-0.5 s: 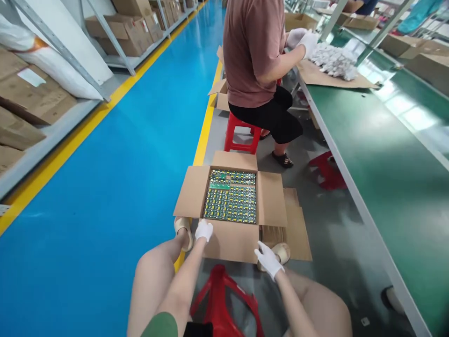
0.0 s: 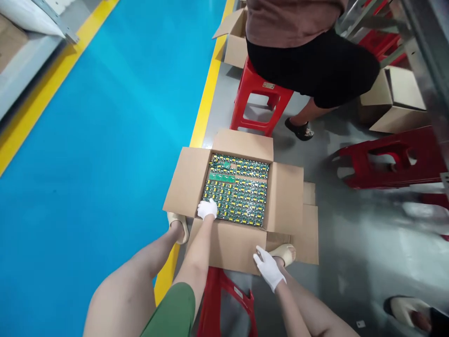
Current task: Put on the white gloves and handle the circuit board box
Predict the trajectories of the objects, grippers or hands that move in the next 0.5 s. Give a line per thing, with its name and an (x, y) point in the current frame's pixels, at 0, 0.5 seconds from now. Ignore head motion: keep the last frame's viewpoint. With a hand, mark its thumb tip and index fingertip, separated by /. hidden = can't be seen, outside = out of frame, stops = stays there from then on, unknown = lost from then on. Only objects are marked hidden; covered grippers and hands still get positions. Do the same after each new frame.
right hand: (252, 253)/(253, 248) (256, 224)/(259, 221)

